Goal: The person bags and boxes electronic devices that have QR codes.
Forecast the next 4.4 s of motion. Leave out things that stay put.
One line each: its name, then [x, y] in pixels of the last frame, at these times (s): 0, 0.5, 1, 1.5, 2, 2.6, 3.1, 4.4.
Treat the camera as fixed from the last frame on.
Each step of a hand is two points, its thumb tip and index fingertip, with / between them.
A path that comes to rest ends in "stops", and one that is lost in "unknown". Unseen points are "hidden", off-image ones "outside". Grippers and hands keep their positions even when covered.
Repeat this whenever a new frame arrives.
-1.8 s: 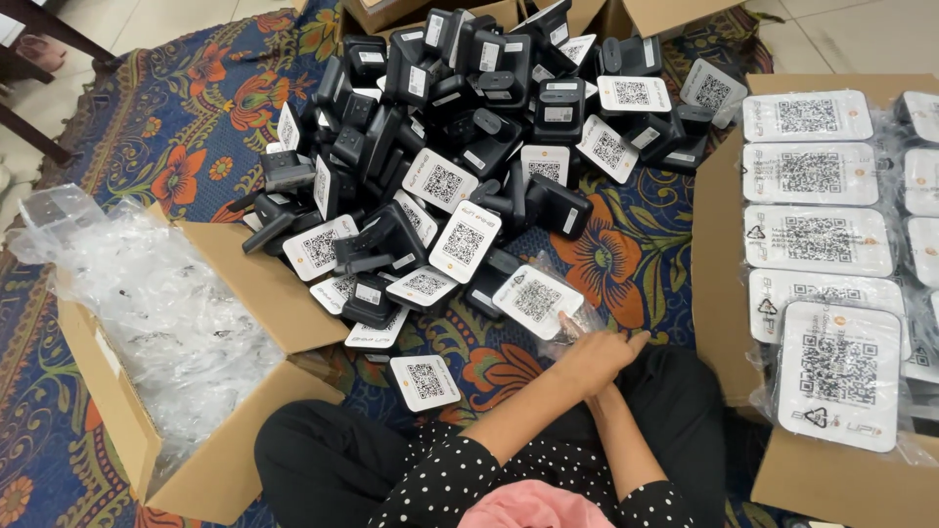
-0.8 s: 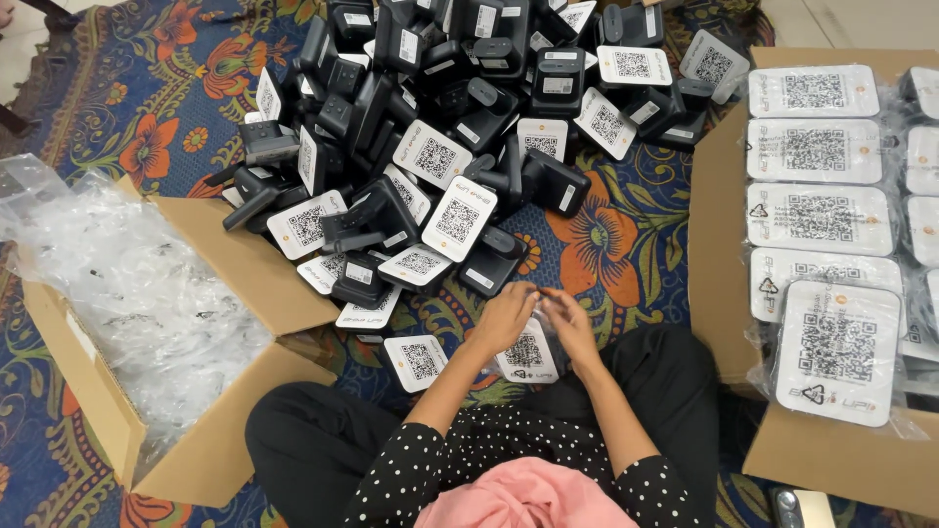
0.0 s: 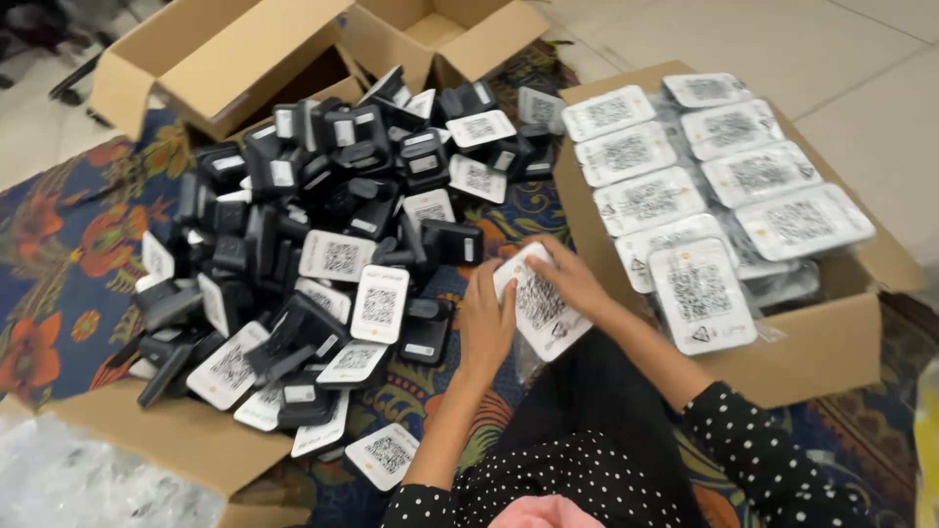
black device with white QR code face: [543, 301] [845, 226] [795, 265] [811, 272] [802, 275] hidden hidden hidden
clear plastic bag: [541, 307] [841, 230] [794, 268] [810, 275] [802, 275] hidden hidden hidden
left hand: [513, 284]/[498, 265] [799, 209]/[775, 151] [742, 252]/[733, 227] [746, 251]/[738, 210] [629, 260]/[619, 225] [220, 414]/[191, 402] [272, 454]/[257, 453] [205, 467]/[203, 463]
right hand: [529, 260]/[525, 250] [827, 160]/[794, 161] [789, 223]/[785, 215] [756, 243]/[753, 210] [646, 248]/[641, 223] [262, 458]/[245, 434] [225, 507]/[198, 495] [299, 461]/[257, 424]

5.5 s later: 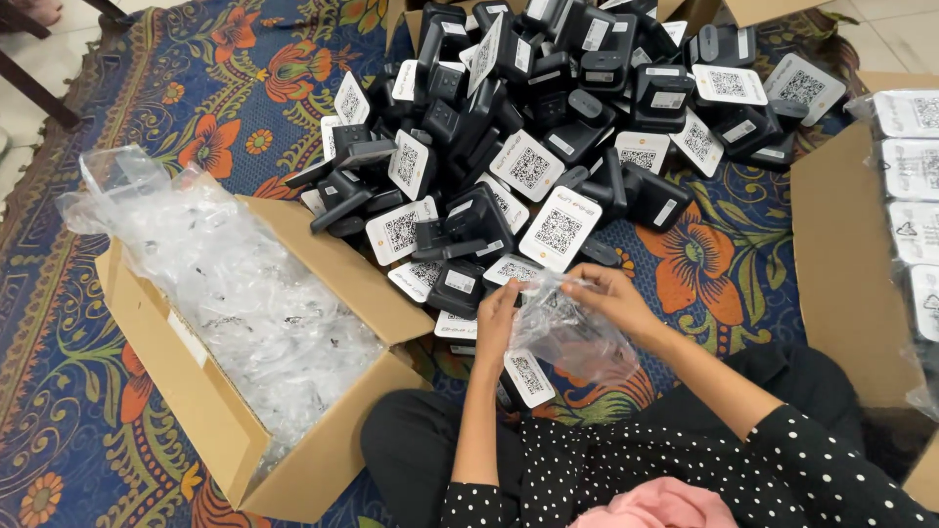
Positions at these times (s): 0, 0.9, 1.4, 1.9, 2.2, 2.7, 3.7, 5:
black device with white QR code face: [559, 229] [559, 229] [559, 229] [559, 229] [559, 229] [559, 229] [559, 229] [631, 325]
clear plastic bag: [569, 329] [537, 289] [559, 297] [610, 339] [631, 356] [558, 318] [484, 303] [505, 303]
left hand: [513, 285]/[534, 285] [480, 294]/[485, 285] [482, 294]/[491, 292] [523, 296]/[516, 287] [533, 301]/[536, 299] [466, 289]/[472, 279] [558, 320]/[563, 297] [556, 362]/[567, 329]
right hand: [564, 295]/[560, 299] [614, 256]/[624, 241] [643, 258]/[607, 268] [623, 308]/[567, 294] [592, 314]/[551, 310] [622, 287]/[563, 291] [605, 269]/[603, 260] [669, 328]/[663, 305]

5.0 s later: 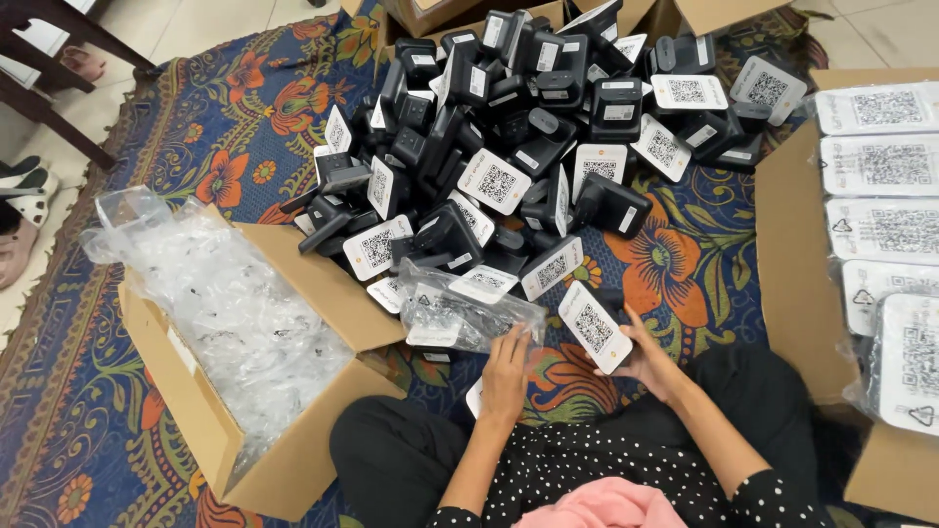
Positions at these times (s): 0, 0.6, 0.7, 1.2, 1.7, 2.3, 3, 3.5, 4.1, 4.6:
black device with white QR code face: [594, 326] [696, 333] [706, 330] [669, 314] [634, 310] [612, 319] [565, 368] [565, 363] [558, 367] [566, 349]
clear plastic bag: [467, 308] [570, 268] [594, 258] [603, 242] [594, 270] [580, 300] [574, 349] [574, 353] [560, 363] [564, 349]
left hand: [518, 362]/[525, 331] [586, 319]/[615, 283] [597, 312]/[631, 278] [592, 314]/[637, 258] [639, 352]/[655, 322] [641, 365]/[662, 325] [602, 327]/[595, 298] [581, 337]/[600, 304] [573, 334]/[563, 324] [555, 307]/[549, 311]
right hand: [622, 325]/[625, 305] [718, 325]/[662, 321] [727, 325]/[666, 315] [702, 314]/[641, 305] [667, 320]/[632, 321] [648, 330]/[632, 349] [615, 334]/[587, 344] [597, 349]/[589, 328] [551, 382]/[579, 334] [571, 328]/[570, 321]

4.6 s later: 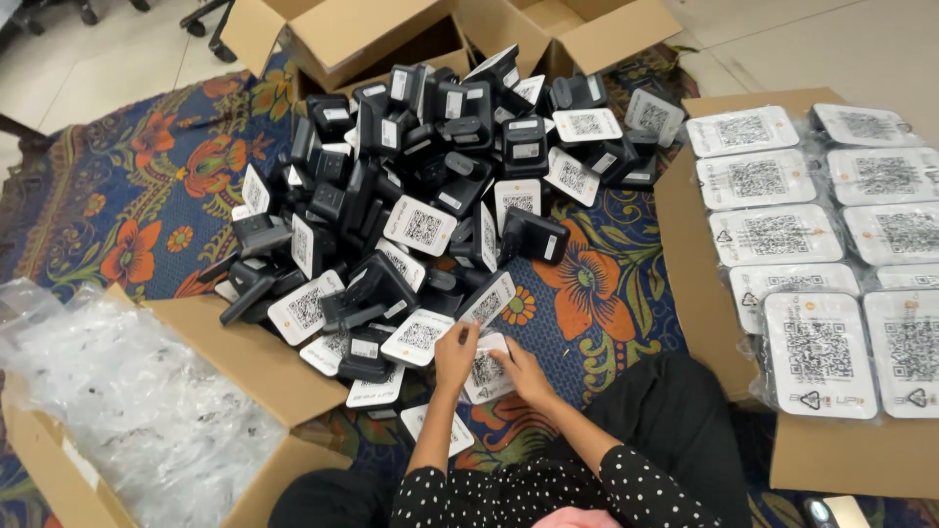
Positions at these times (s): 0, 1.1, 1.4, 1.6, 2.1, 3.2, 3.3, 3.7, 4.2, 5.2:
black device with white QR code face: [489, 368] outside outside outside outside hidden hidden hidden hidden hidden
clear plastic bag: [489, 368] outside outside outside outside hidden hidden hidden hidden hidden
black device with white QR code face: [418, 337] [418, 337] [418, 337] [418, 337] [418, 337] [415, 337] [417, 343] [444, 378] stops
left hand: [477, 327]/[473, 331] outside outside outside [820, 310]/[856, 273] [442, 373]/[423, 341] [440, 375]/[422, 350] [249, 393]/[235, 377] [302, 394]/[301, 394] [425, 377]/[428, 380]
right hand: [494, 346]/[494, 339] outside outside outside [891, 280]/[889, 254] [456, 365]/[429, 334] [456, 360]/[433, 340] [274, 431]/[257, 420] [285, 431]/[264, 415] [527, 341]/[519, 334]

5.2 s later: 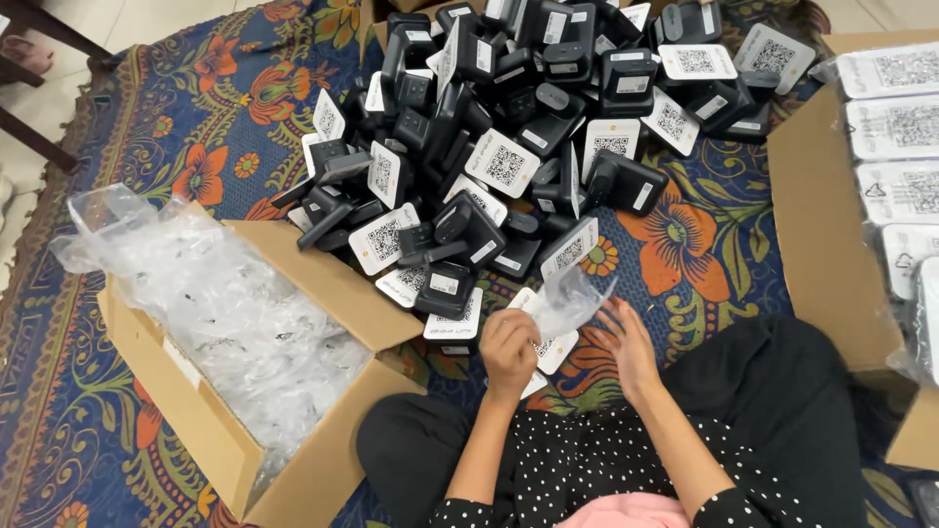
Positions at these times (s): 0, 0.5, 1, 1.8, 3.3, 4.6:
black device with white QR code face: [546, 336] [546, 336] [546, 336] [546, 336] [546, 336] [567, 332]
clear plastic bag: [568, 304] [542, 294] [546, 295] [541, 308] [530, 273] [510, 268]
left hand: [528, 333]/[534, 336] [472, 294]/[469, 279] [492, 295]/[497, 289] [483, 289]/[475, 305] [522, 315]/[523, 308] [512, 321]/[519, 308]
right hand: [627, 307]/[613, 299] [608, 312]/[599, 314] [627, 304]/[616, 300] [629, 294]/[577, 299] [534, 258]/[519, 244] [577, 354]/[586, 334]

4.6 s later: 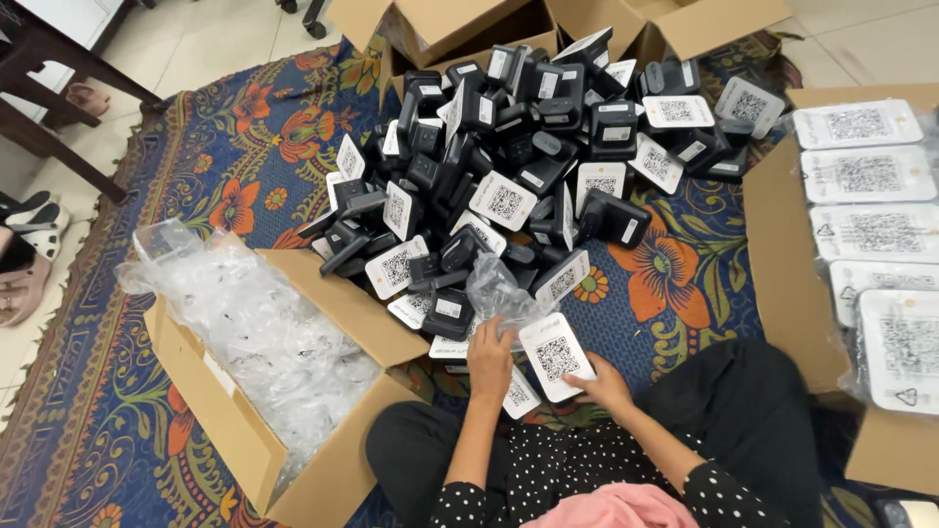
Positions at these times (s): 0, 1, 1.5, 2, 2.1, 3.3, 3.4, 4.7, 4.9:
black device with white QR code face: [556, 356] [677, 301] [653, 270] [628, 315] [625, 324] [713, 240] [799, 183] [911, 91] [897, 93]
clear plastic bag: [500, 295] [608, 239] [632, 259] [615, 290] [608, 299] [679, 247] [754, 197] [869, 121] [858, 122]
left hand: [501, 342]/[508, 330] [608, 276]/[644, 242] [684, 326]/[741, 267] [577, 254]/[582, 238] [580, 269]/[587, 257] [657, 231]/[648, 227] [716, 171]/[710, 174] [880, 140]/[859, 143] [887, 136]/[836, 157]
right hand: [564, 376]/[573, 358] [689, 311]/[674, 306] [685, 294]/[680, 287] [631, 278]/[643, 233] [621, 295]/[630, 248] [706, 280]/[753, 225] [762, 249]/[854, 164] [845, 103]/[852, 82] [819, 127]/[847, 87]

